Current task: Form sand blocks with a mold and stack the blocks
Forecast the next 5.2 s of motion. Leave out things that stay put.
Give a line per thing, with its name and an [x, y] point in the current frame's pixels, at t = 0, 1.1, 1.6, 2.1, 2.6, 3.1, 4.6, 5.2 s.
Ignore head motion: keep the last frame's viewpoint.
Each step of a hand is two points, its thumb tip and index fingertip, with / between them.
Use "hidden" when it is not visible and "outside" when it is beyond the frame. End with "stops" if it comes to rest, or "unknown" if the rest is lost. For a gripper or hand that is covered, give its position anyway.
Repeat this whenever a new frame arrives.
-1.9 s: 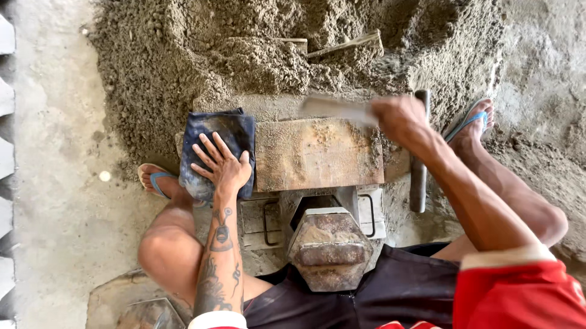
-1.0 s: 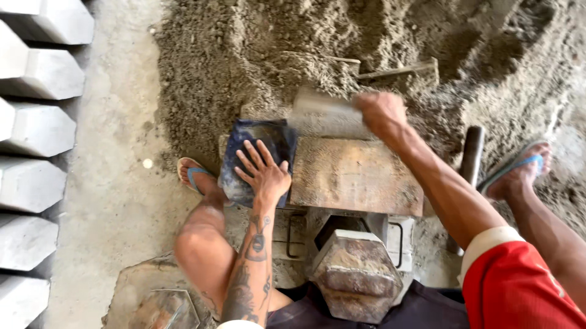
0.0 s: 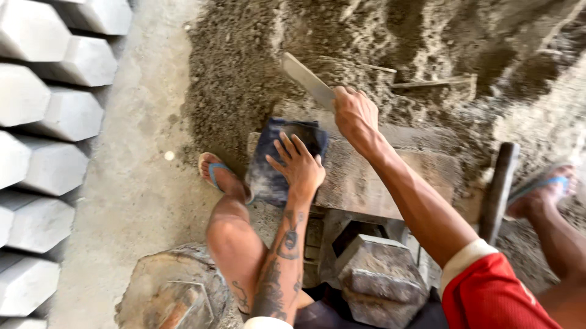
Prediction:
flat metal scraper blade: [316, 87] outside outside outside stops
hexagonal mold lid with handle: [383, 283] [383, 283] [383, 283] [383, 283] [383, 283] [374, 281] [286, 169] [270, 162]
left hand: [318, 160]/[293, 137] outside outside outside [476, 321]/[461, 271] [376, 295]/[378, 274] [297, 178]/[279, 161] [286, 173]/[269, 158]
right hand: [335, 106]/[337, 105] outside outside outside/[577, 285] [463, 236]/[450, 209] [379, 303]/[381, 274] [304, 161]/[286, 157] [291, 175]/[287, 157]

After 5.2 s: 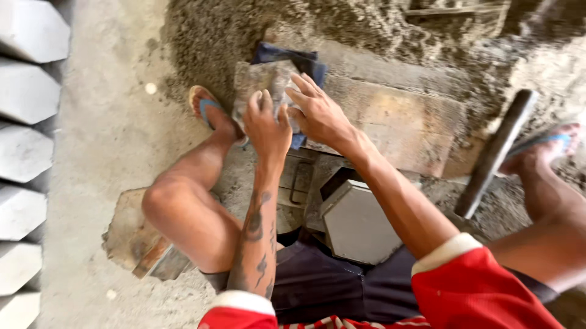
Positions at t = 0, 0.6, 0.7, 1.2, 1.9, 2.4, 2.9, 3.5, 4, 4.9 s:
hexagonal mold lid with handle: [268, 96] [277, 105] [277, 105] [277, 105] hidden hidden hidden hidden hidden hidden
left hand: [285, 110]/[268, 91] [304, 174]/[330, 144] [277, 174]/[297, 150] [312, 165]/[339, 170] unknown
right hand: [291, 112]/[287, 92] [499, 199]/[456, 177] [496, 211]/[462, 187] [425, 194]/[384, 189] unknown

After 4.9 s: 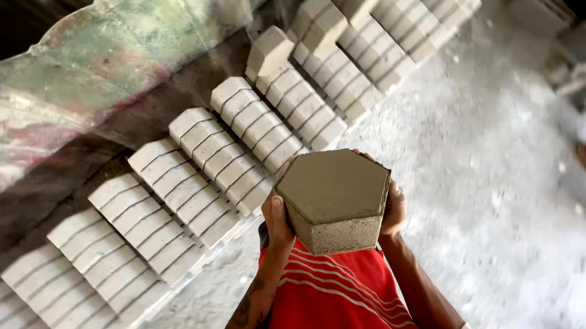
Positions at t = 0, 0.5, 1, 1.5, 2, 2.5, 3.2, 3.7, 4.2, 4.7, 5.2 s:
hexagonal sand block: [333, 196] [342, 95] [299, 71] [284, 66] stops
left hand: [285, 191]/[284, 167] [307, 101]/[308, 96] [269, 66]/[280, 70] [259, 61]/[268, 67] [257, 60]/[268, 67] [257, 58]/[266, 68] [258, 64]/[268, 75] [268, 72]/[260, 86] [284, 64]/[259, 88] [283, 65]/[256, 92] [286, 70]/[259, 94]
right hand: [394, 175]/[373, 161] [366, 62]/[348, 62] [314, 54]/[308, 58] [296, 48]/[293, 52] [298, 53]/[295, 56] [303, 51]/[294, 52] [302, 51]/[293, 52] [296, 55]/[306, 49] [294, 57]/[305, 49] [294, 57]/[306, 50] [296, 62]/[307, 52]

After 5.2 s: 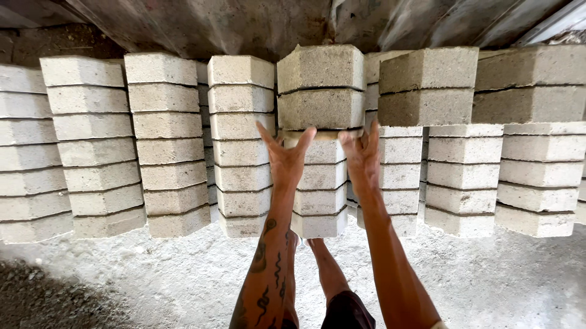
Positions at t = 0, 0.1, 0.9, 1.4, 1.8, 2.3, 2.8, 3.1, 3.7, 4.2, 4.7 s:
thin hexagonal base plate: [323, 135] [318, 152] outside outside outside outside outside outside outside outside outside
left hand: [314, 130]/[256, 123] [309, 151]/[256, 140] outside outside outside outside outside outside outside outside outside
right hand: [339, 131]/[374, 120] [337, 155]/[372, 139] outside outside outside outside outside outside outside outside outside

